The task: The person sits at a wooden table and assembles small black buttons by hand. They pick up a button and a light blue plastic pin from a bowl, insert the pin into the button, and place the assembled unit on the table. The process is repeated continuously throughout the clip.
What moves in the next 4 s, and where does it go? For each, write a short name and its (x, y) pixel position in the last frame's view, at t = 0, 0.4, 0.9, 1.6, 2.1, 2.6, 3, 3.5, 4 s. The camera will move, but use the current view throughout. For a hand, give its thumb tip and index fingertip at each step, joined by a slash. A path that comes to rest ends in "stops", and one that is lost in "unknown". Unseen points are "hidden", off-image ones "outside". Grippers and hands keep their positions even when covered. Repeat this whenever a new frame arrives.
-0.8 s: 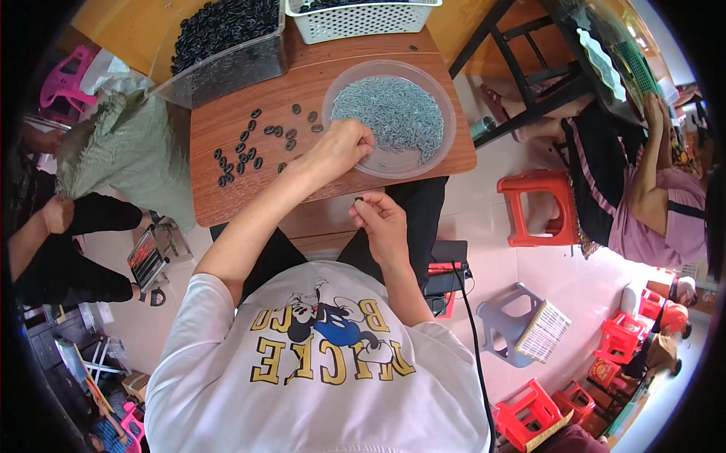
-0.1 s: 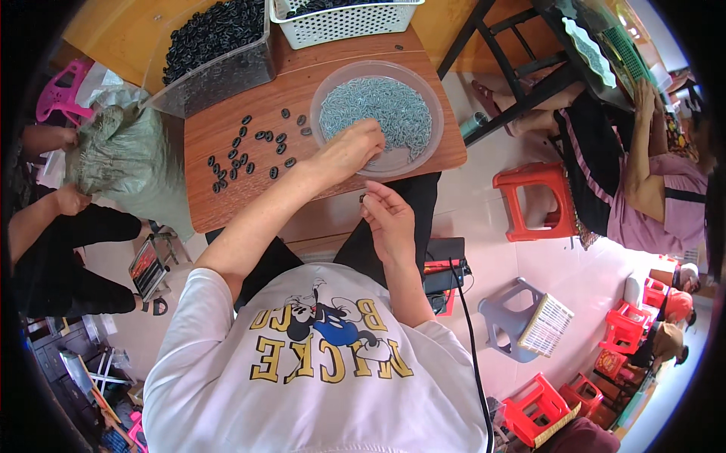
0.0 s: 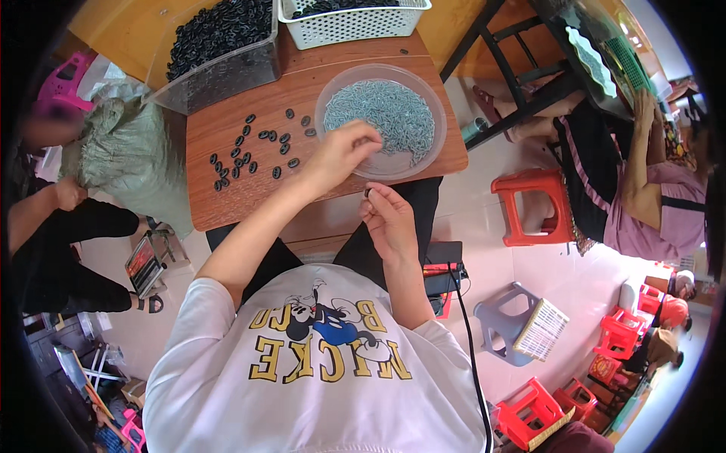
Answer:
black oval button: (368, 193) (301, 171) (274, 179) (284, 179) (288, 194) (299, 193) (318, 185) (309, 178) (303, 184)
small light blue pin: hidden (283, 170) (268, 180) (280, 180) (287, 186) (294, 192) (315, 181) (310, 172) hidden
left hand: (375, 144)/(376, 141) (273, 175)/(277, 169) (257, 184)/(257, 176) (272, 183)/(275, 178) (277, 194)/(278, 180) (279, 190)/(282, 180) (298, 165)/(299, 156) (288, 171)/(294, 163) (288, 178)/(292, 168)
right hand: (374, 194)/(370, 186) (303, 177)/(300, 163) (278, 187)/(276, 175) (287, 186)/(286, 179) (289, 199)/(287, 194) (300, 198)/(300, 191) (321, 188)/(320, 179) (315, 179)/(314, 173) (307, 185)/(306, 182)

